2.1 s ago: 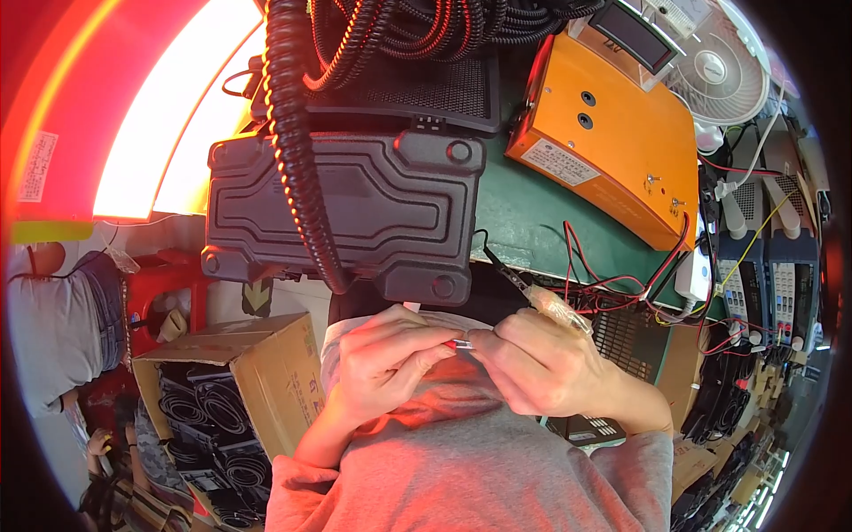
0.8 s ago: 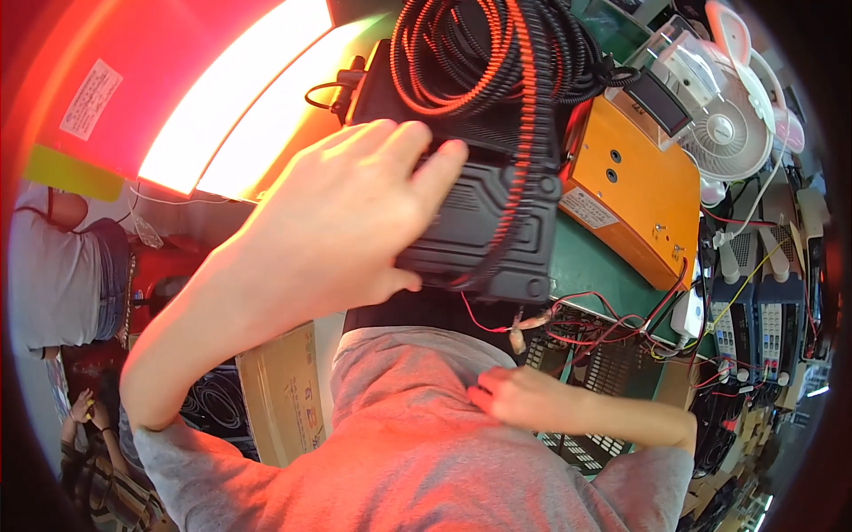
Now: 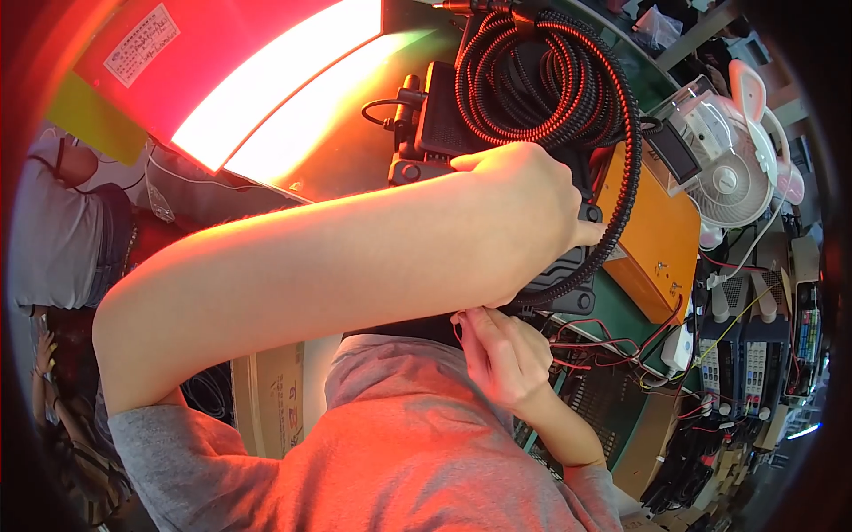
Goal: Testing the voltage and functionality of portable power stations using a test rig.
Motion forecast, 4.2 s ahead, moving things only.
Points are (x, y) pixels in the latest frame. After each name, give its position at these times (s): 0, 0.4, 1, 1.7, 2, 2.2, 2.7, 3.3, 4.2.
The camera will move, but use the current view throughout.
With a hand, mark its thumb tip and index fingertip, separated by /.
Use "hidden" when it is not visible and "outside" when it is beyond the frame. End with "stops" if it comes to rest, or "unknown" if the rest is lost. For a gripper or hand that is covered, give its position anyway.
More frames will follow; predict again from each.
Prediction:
black portable power station: (532, 273) (536, 262) (509, 230) (515, 228) (517, 227) (515, 224) (525, 224) (479, 220) (496, 217)
coiled black corrugated cable: (526, 82) (526, 82) (526, 82) (526, 82) (526, 82) (526, 82) (526, 82) (526, 82) (700, 262)
red and black test leads: (586, 339) (586, 348) (567, 345) stops
left hand: (485, 277)/(600, 233) (486, 270)/(603, 238) (469, 291)/(580, 225) (452, 299)/(566, 221) (453, 305)/(565, 223) (453, 303)/(568, 220) (471, 292)/(590, 223) (474, 290)/(578, 220) (471, 300)/(577, 223)
right hand: (469, 315)/(470, 303) (476, 346)/(467, 316) (648, 267)/(654, 237) (656, 288)/(666, 265) (646, 284)/(660, 258) (632, 301)/(654, 282) (451, 334)/(476, 338) (597, 353)/(617, 286) (696, 210)/(687, 199)

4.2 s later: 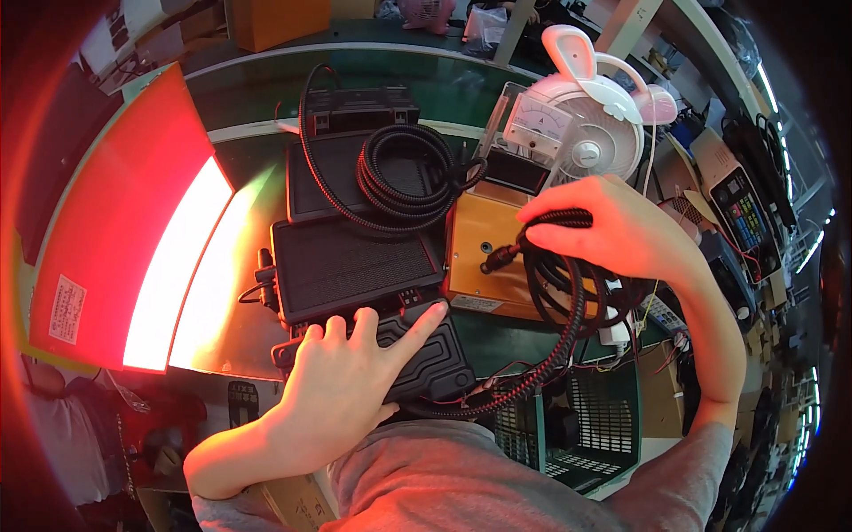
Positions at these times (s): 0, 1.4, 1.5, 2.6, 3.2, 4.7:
black portable power station: (373, 332) (364, 333) (370, 330) (340, 359) (320, 367) (277, 375)
coiled black corrugated cable: (575, 266) (533, 317) (533, 317) (498, 323) (495, 322) (489, 328)
left hand: (386, 403)/(434, 310) (377, 408)/(426, 321) (388, 408)/(435, 317) (288, 379)/(261, 319) (236, 357)/(260, 339) (194, 432)/(219, 384)
right hand: (538, 237)/(532, 222) (608, 248)/(569, 201) (588, 282)/(577, 224) (504, 314)/(496, 251) (473, 290)/(472, 251) (533, 318)/(546, 264)

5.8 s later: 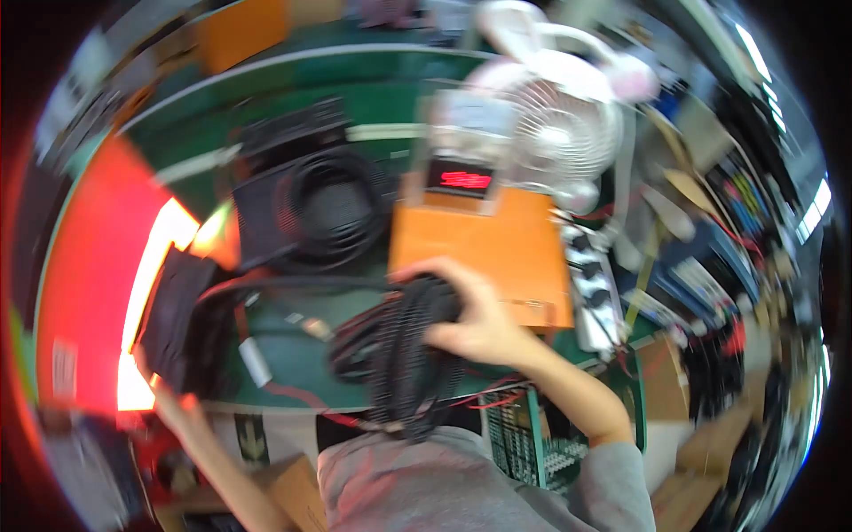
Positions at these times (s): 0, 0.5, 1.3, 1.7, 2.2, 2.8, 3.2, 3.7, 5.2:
black portable power station: (186, 326) (189, 319) (218, 411) (225, 404) (250, 403) (248, 398) (248, 399) (248, 402) (223, 418)
coiled black corrugated cable: (399, 352) (384, 355) (344, 332) (344, 332) (344, 332) (344, 332) (344, 332) (344, 332) (326, 404)
red and black test leads: (486, 396) (486, 396) (486, 396) (486, 396) (487, 391) (500, 381) (505, 378) (518, 370) (488, 402)
left hand: (143, 392)/(131, 353) (132, 350)/(126, 334) (156, 481)/(166, 427) (159, 460)/(172, 410) (178, 440)/(198, 408) (172, 433)/(193, 404) (173, 436)/(194, 406) (172, 434)/(192, 404) (160, 443)/(178, 394)
right hand: (414, 334)/(400, 276) (395, 328)/(396, 275) (391, 291)/(400, 217) (400, 455)/(400, 421) (407, 424)/(408, 414) (438, 420)/(430, 408) (454, 428)/(449, 418) (494, 409)/(493, 401) (387, 432)/(353, 351)

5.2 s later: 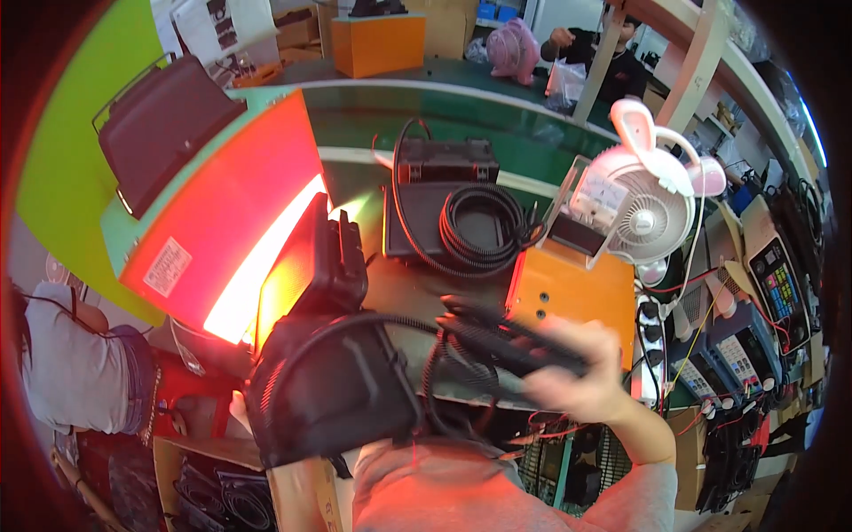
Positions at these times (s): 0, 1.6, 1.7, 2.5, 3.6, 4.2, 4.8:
black portable power station: (326, 366) (392, 118) (379, 116) (405, 103) stops
coiled black corrugated cable: (499, 348) (409, 77) (399, 74) (459, 67) stops
black portable power station: (439, 180) (439, 180) (439, 180) (446, 181) (423, 178) (445, 180) (388, 313)
coiled black corrugated cable: (482, 229) (482, 229) (482, 229) (493, 219) (492, 211) (523, 191) (439, 224)
left hand: (240, 368)/(279, 333) (363, 133)/(376, 138) (352, 129)/(368, 136) (409, 174)/(418, 190) (396, 145)/(386, 170) (384, 146)/(397, 98) (394, 398)/(423, 390)
right hand: (519, 389)/(503, 328) (403, 98)/(413, 92) (399, 104)/(401, 98) (453, 288)/(472, 220) (434, 256)/(471, 200) (506, 225)/(524, 170) (492, 252)/(473, 252)

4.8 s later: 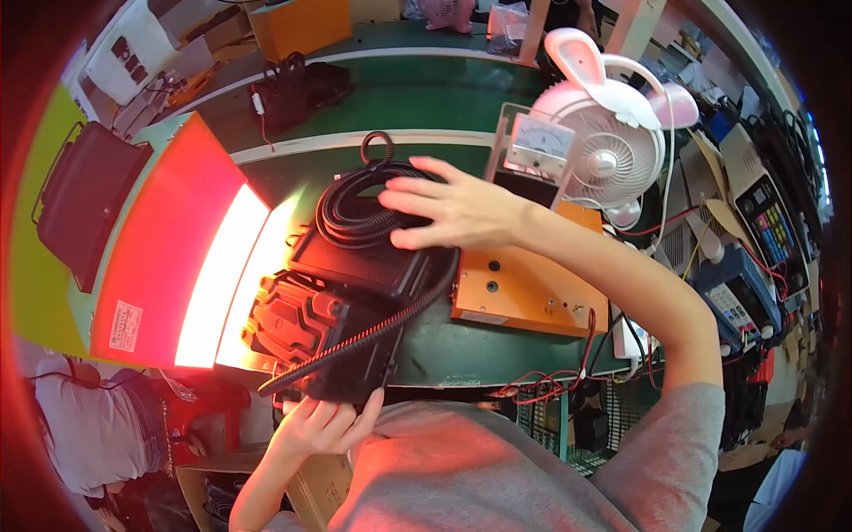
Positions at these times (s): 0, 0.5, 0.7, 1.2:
black portable power station: (333, 313) (351, 283) (348, 289) (348, 289)
coiled black corrugated cable: (370, 206) (382, 156) stops
left hand: (355, 397)/(377, 386) (374, 381)/(411, 354) (375, 409)/(365, 384) (390, 468)/(388, 466)
right hand: (424, 228)/(401, 234) (513, 353)/(514, 335) (516, 469)/(522, 458) (461, 423)/(463, 408)

